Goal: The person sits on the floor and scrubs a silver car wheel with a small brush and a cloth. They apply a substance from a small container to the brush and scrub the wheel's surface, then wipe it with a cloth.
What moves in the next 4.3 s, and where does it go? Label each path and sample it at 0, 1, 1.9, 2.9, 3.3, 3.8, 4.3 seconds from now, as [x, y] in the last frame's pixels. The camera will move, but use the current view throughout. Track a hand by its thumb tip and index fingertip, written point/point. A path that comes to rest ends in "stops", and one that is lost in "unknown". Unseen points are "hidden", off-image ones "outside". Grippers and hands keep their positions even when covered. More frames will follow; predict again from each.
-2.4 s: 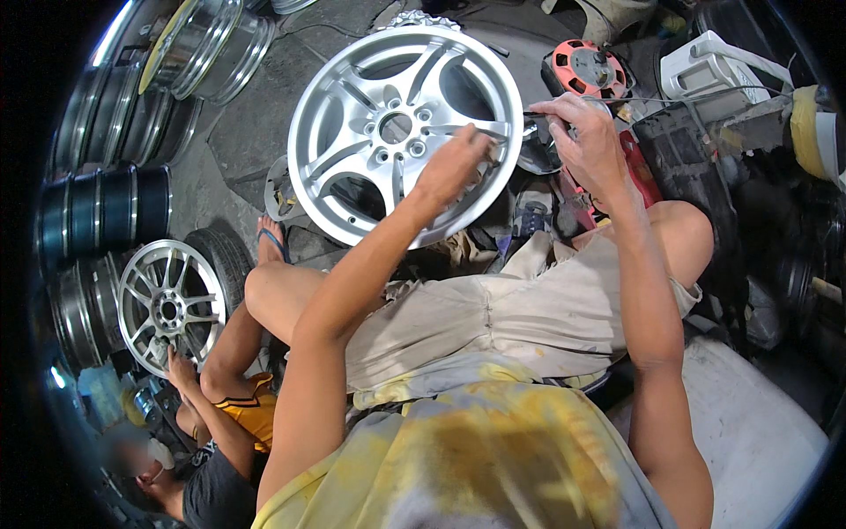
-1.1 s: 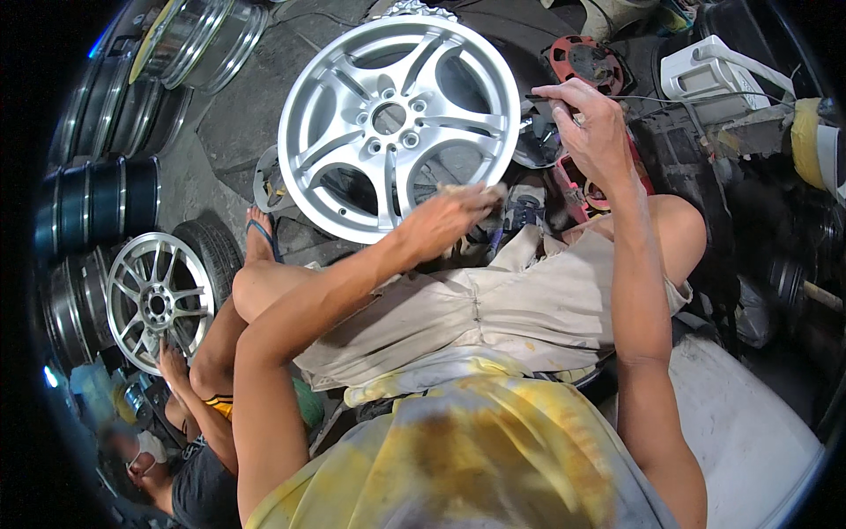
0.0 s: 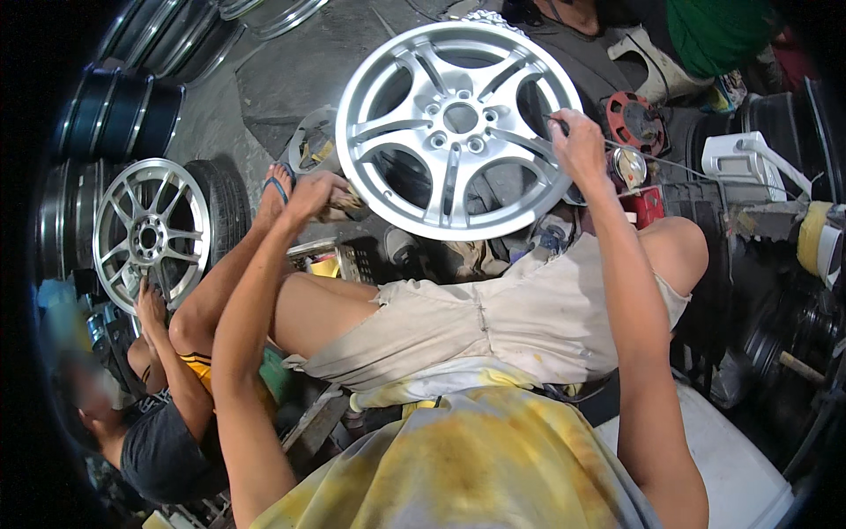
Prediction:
dirty beige cloth: [342, 201] [338, 160] [342, 127] [323, 126] [334, 123] [363, 114] [346, 125]
small dark gray scrubbing pad: [558, 123] [529, 138] [474, 166] [521, 142] [518, 143] [477, 130] [474, 182]
left hand: [335, 182]/[342, 191] [364, 129]/[340, 146] [337, 102]/[337, 102] [321, 92]/[323, 90] [331, 89]/[336, 88] [351, 79]/[360, 78] [333, 86]/[343, 84]
right hand: [555, 125]/[556, 120] [537, 147]/[528, 136] [487, 170]/[473, 161] [532, 156]/[518, 146] [529, 151]/[515, 144] [494, 133]/[486, 122] [495, 186]/[476, 179]

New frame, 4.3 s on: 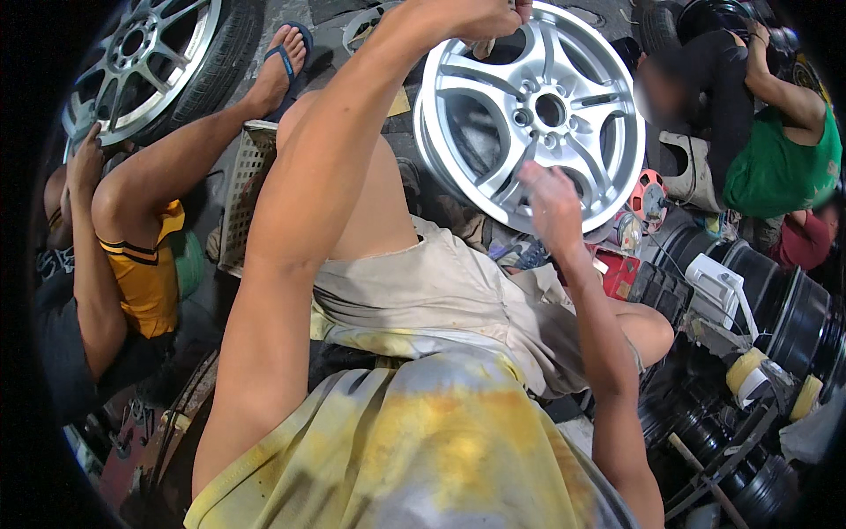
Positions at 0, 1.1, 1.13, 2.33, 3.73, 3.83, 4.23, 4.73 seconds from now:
dirty beige cloth: [482, 46] [501, 53] [494, 54] [450, 170] [450, 167] [450, 164] [454, 170] hidden
small dark gray scrubbing pad: [524, 172] [478, 180] [484, 186] [526, 228] [515, 221] [515, 221] [516, 221] [484, 204]
left hand: [509, 5]/[515, 11] [528, 20]/[529, 25] [523, 20]/[523, 25] [455, 186]/[457, 165] [462, 193]/[458, 166] [463, 188]/[458, 162] [461, 189]/[464, 169] [424, 97]/[429, 93]
right hand: [540, 187]/[528, 170] [495, 191]/[492, 188] [499, 197]/[498, 194] [536, 244]/[533, 229] [525, 236]/[522, 222] [526, 235]/[522, 221] [525, 238]/[521, 222] [500, 220]/[493, 205]

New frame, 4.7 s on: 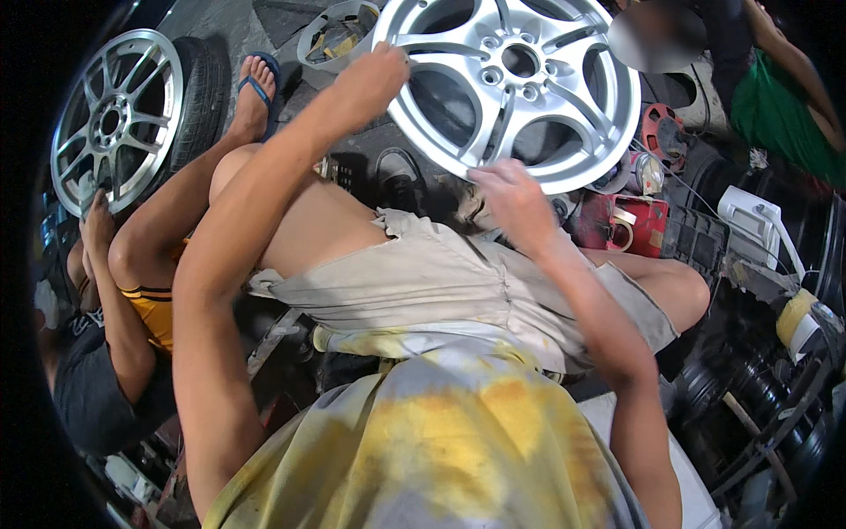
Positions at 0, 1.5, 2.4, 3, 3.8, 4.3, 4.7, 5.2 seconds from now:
dirty beige cloth: hidden [539, 142] [461, 52] [447, 47] [465, 56] [456, 52] [469, 53] [460, 48]
small dark gray scrubbing pad: [473, 175] [645, 149] [543, 90] [556, 110] [510, 135] [513, 148] [515, 158] [527, 173]
left hand: [385, 85]/[389, 80] [547, 135]/[582, 120] [460, 36]/[472, 42] [444, 31]/[455, 35] [459, 41]/[472, 45] [446, 38]/[463, 41] [463, 36]/[479, 38] [453, 34]/[464, 36]
right hand: [494, 188]/[483, 173] [640, 160]/[642, 149] [554, 112]/[543, 99] [565, 121]/[554, 106] [509, 136]/[520, 127] [570, 115]/[558, 113] [511, 159]/[520, 156] [552, 185]/[533, 175]

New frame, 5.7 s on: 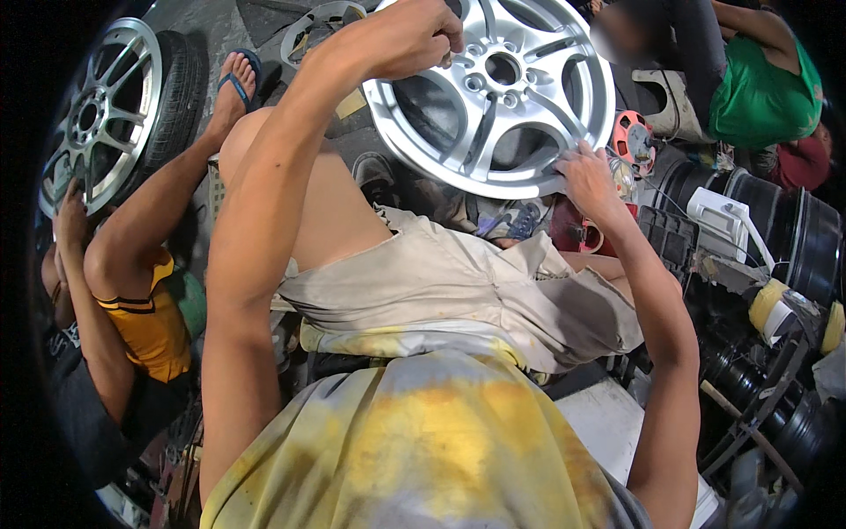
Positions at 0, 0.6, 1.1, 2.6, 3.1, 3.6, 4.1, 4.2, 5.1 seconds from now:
dirty beige cloth: [446, 60] [447, 61] [450, 62] [394, 67] [357, 126] [421, 202] [427, 179] [405, 153] [388, 117]
small dark gray scrubbing pad: [560, 163] [560, 160] [556, 157] [501, 176] [575, 113] [493, 133] [485, 149] stops
left hand: [441, 44]/[450, 46] [441, 43]/[452, 45] [441, 46]/[454, 48] [394, 49]/[402, 51] [391, 96]/[361, 108] [444, 187]/[455, 170] [454, 169]/[442, 161] [433, 132]/[424, 130] [407, 81]/[405, 76]
right hand: [568, 175]/[562, 170] [570, 174]/[561, 165] [571, 177]/[555, 159] [508, 176]/[504, 175] [577, 112]/[576, 104] [506, 140]/[496, 127] [484, 171]/[493, 165] [479, 173]/[484, 171] [479, 167]/[493, 164]

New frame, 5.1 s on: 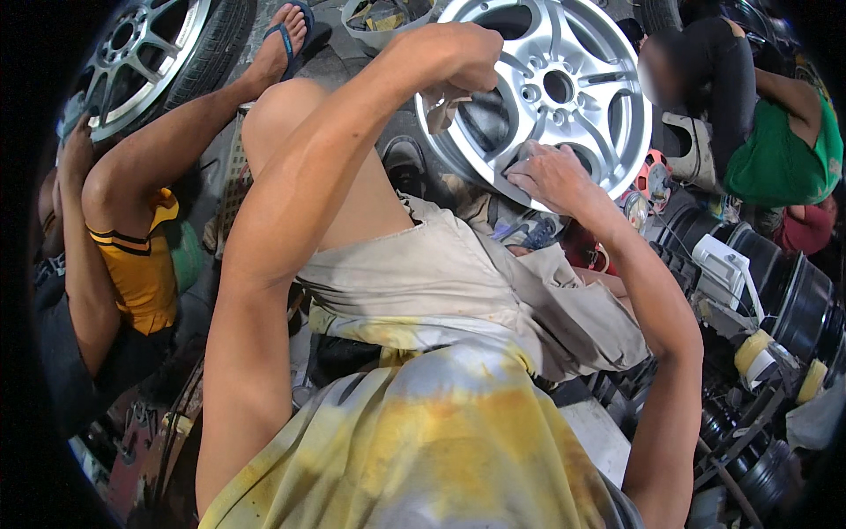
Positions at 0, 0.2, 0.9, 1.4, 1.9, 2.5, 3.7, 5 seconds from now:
dirty beige cloth: [443, 106] [449, 109] [445, 109] [438, 108] [413, 97] [422, 80] hidden [442, 110]
small dark gray scrubbing pad: [520, 156] [518, 169] [524, 158] [516, 164] [553, 167] [496, 165] [561, 201] [492, 163]
left hand: [473, 75]/[467, 70] [473, 76]/[471, 70] [474, 72]/[472, 70] [471, 75]/[469, 74] [467, 59]/[463, 53] [470, 57]/[463, 52] [482, 165]/[506, 168] [500, 98]/[486, 95]
right hand: [514, 174]/[527, 173] [514, 173]/[524, 174] [519, 170]/[524, 172] [517, 169]/[525, 174] [549, 172]/[541, 171] [492, 173]/[491, 177] [562, 206]/[559, 199] [484, 163]/[492, 161]

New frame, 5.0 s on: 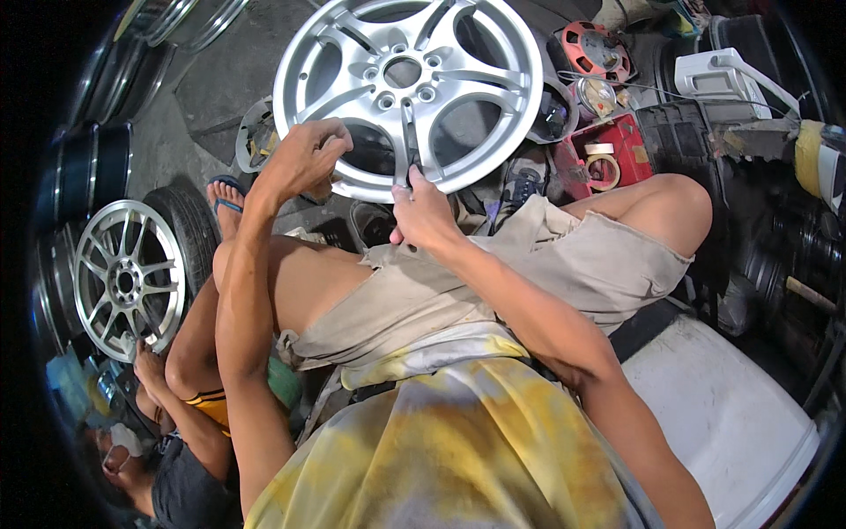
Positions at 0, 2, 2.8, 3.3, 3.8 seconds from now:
dirty beige cloth: [317, 189] [318, 177] [346, 111] [399, 207] [323, 209]
small dark gray scrubbing pad: [410, 177] [402, 170] [531, 148] [534, 137] [487, 60]
left hand: [344, 142]/[342, 146] [338, 140]/[343, 140] [354, 113]/[351, 88] [408, 192]/[413, 182] [334, 163]/[322, 183]
right hand: [396, 187]/[415, 172] [385, 186]/[423, 167] [543, 145]/[537, 136] [535, 139]/[540, 126] [481, 59]/[483, 61]

